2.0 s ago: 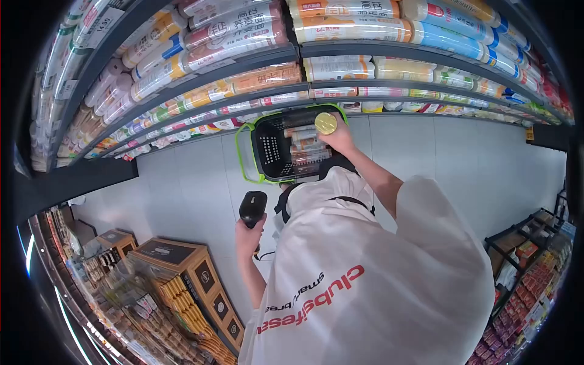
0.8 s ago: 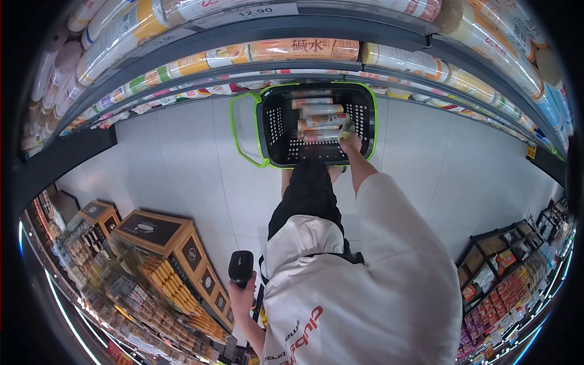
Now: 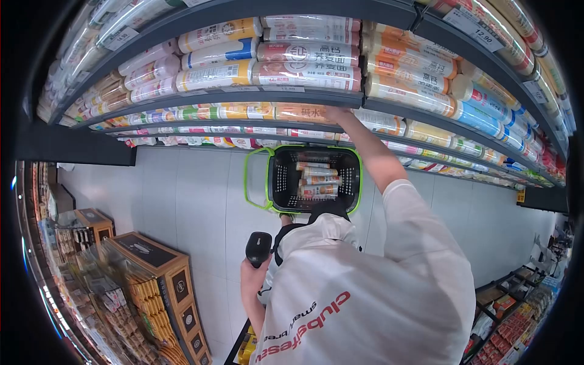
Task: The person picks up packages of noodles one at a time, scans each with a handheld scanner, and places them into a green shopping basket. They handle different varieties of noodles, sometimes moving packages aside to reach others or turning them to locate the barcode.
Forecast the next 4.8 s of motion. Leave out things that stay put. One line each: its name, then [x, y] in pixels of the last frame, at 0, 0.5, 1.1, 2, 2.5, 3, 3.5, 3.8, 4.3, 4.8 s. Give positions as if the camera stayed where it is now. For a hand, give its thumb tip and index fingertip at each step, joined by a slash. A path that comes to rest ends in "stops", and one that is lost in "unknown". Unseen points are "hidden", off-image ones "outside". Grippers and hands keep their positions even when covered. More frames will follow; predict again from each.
black handheld barcode scanner: [258, 248] [272, 247] [305, 236] [298, 232] [262, 243] [249, 257] [248, 264] [249, 257] [252, 257] [238, 275]
orange noodle pack: [306, 112] [305, 111] [334, 184] [329, 172] [343, 188] [339, 186] [338, 178] [321, 172] [317, 164] [317, 164]
left hand: [270, 257]/[266, 259] [284, 256]/[279, 258] [314, 254]/[307, 251] [305, 248]/[299, 244] [271, 254]/[267, 255] [258, 265]/[254, 270] [258, 271]/[255, 275] [259, 265]/[256, 269] [264, 265]/[261, 270] [251, 279]/[251, 282]
right hand: [319, 116]/[325, 100] [317, 132]/[323, 108] [337, 181]/[328, 174] [327, 174]/[339, 153] [338, 187]/[350, 175] [336, 185]/[351, 183] [332, 174]/[345, 176] [324, 168]/[325, 171] [296, 118]/[299, 109] unknown

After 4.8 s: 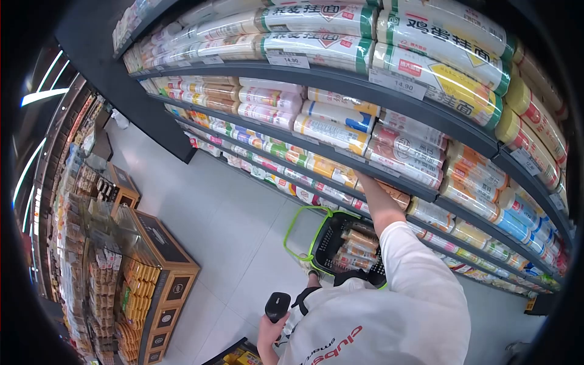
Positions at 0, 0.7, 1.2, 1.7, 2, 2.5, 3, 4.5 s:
black handheld barcode scanner: [276, 307] [292, 288] [325, 284] [366, 289] [362, 283] [319, 283] [289, 294] [286, 317]
yellow and white noodle pack: [332, 170] [357, 187] [371, 245] [378, 249] [384, 251] [392, 259] [380, 252] [367, 258]
left hand: [288, 314]/[285, 317] [302, 299]/[296, 300] [331, 299]/[325, 298] [367, 304]/[363, 299] [363, 298]/[360, 293] [325, 295]/[320, 296] [297, 304]/[292, 306] [293, 320]/[287, 323]

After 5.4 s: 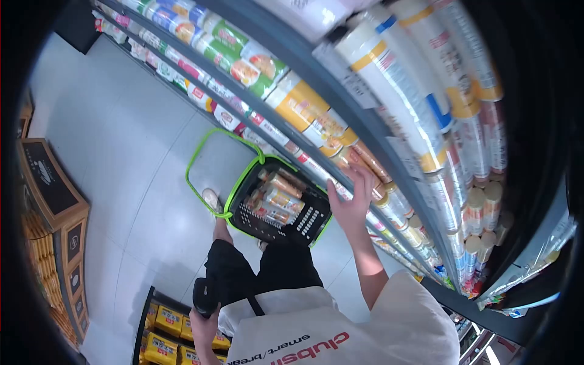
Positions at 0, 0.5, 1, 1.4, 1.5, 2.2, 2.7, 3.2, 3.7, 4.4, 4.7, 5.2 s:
black handheld barcode scanner: [205, 297] [206, 310] [240, 332] [322, 340] [339, 345] [362, 334] [324, 337] [288, 344] [254, 339] [315, 332] [332, 324] [350, 324]
second yellow and white noodle pack: [315, 114] [315, 111] [333, 206] [352, 285] [356, 283] [366, 273] [347, 243] [319, 230] [304, 222] [303, 201] stops
left hand: [217, 308]/[209, 307] [221, 322]/[211, 317] [258, 340]/[247, 334] [327, 351]/[320, 345] [342, 355]/[336, 349] [362, 344]/[360, 338] [330, 345]/[324, 347] [298, 351]/[291, 353] [263, 348]/[257, 346] [317, 342]/[311, 344] [332, 334]/[325, 335] [347, 334]/[339, 334]
right hand: [333, 180]/[346, 170] [320, 139]/[342, 123] [355, 250]/[331, 231] [379, 300]/[361, 289] [386, 295]/[367, 287] [398, 284]/[391, 269] [357, 250]/[368, 241] [327, 239]/[338, 237] [310, 228]/[315, 227] [324, 263]/[321, 263] [354, 263]/[351, 261] [427, 230]/[416, 227]

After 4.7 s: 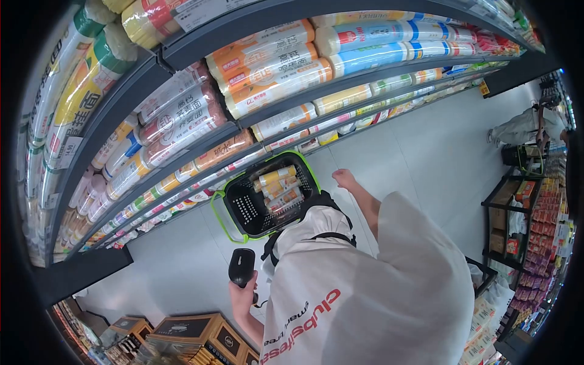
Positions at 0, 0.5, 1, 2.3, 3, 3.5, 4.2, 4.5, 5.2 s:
black handheld barcode scanner: [242, 266] [251, 259] [255, 276] [257, 258] [267, 267] [267, 261] [238, 283] [228, 294] [226, 285]
pale yellow noodle pack: [343, 97] [342, 92] [342, 93] [325, 151] [281, 209] [274, 210] [308, 185] [301, 190] [278, 192]
left hand: [255, 274]/[254, 277] [266, 268]/[263, 271] [271, 281]/[269, 284] [272, 267]/[270, 271] [283, 278]/[278, 278] [281, 273]/[277, 271] [251, 289]/[251, 291] [240, 299]/[240, 300] [237, 291]/[239, 293]
right hand: [332, 176]/[333, 175] [326, 85]/[327, 93] [307, 85]/[321, 69] [333, 151]/[328, 134] [267, 175]/[254, 191] [260, 192]/[253, 185] [296, 183]/[307, 170] [298, 189]/[308, 179] [297, 202]/[298, 204]

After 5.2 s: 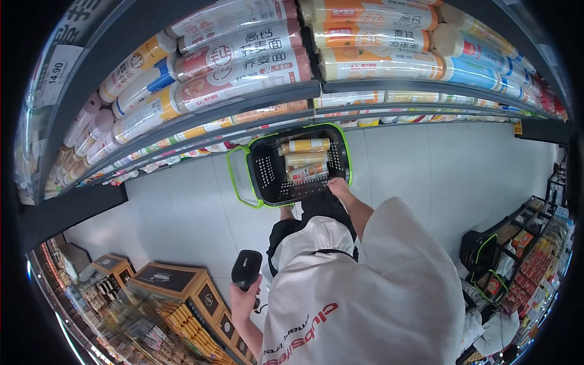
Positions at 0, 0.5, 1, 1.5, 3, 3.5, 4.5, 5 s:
black handheld barcode scanner: [246, 269] [279, 252] [306, 235] [310, 243] [309, 255] [330, 254] [262, 277] [221, 273]
golden-orange and white noodle pack: [479, 34] [479, 34] [479, 34] [480, 34] [386, 190] [360, 197] [333, 172] [321, 180]
left hand: [259, 278]/[259, 280] [293, 264]/[290, 265] [319, 248]/[313, 249] [323, 256]/[317, 255] [323, 266]/[316, 265] [342, 267]/[337, 263] [277, 282]/[275, 284] [233, 281]/[229, 282]
right hand: [328, 182]/[329, 184] [369, 181]/[368, 182] [421, 138]/[421, 135] [455, 25]/[474, 5] [419, 148]/[381, 143] [369, 152]/[331, 158] [331, 174]/[342, 165] [318, 187]/[321, 184]

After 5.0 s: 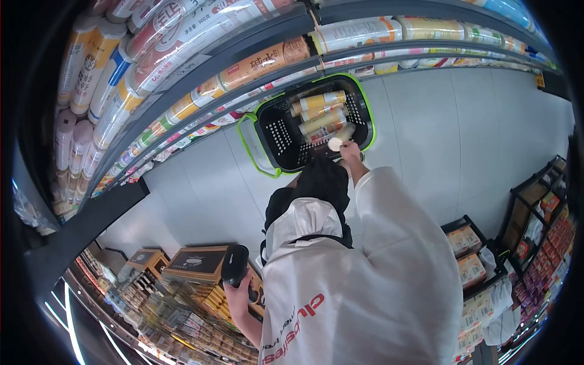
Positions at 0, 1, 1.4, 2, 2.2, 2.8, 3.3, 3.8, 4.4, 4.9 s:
black handheld barcode scanner: [235, 265] [308, 255] [319, 266] [338, 255] [352, 253] [358, 273] [366, 270] [324, 262] [288, 278] [257, 285]
golden-orange and white noodle pack: [341, 138] [325, 142] stops
light blue noodle pack: hidden hidden hidden [479, 71] [441, 121] [369, 162] [365, 166] [364, 123] [358, 133] [343, 129]
left hand: [249, 273]/[245, 273] [325, 265]/[320, 264] [337, 273]/[333, 271] [354, 264]/[348, 262] [366, 265]/[358, 263] [374, 286]/[366, 276] [380, 281]/[375, 277] [346, 268]/[341, 270] [308, 281]/[303, 279] [275, 289]/[270, 286]

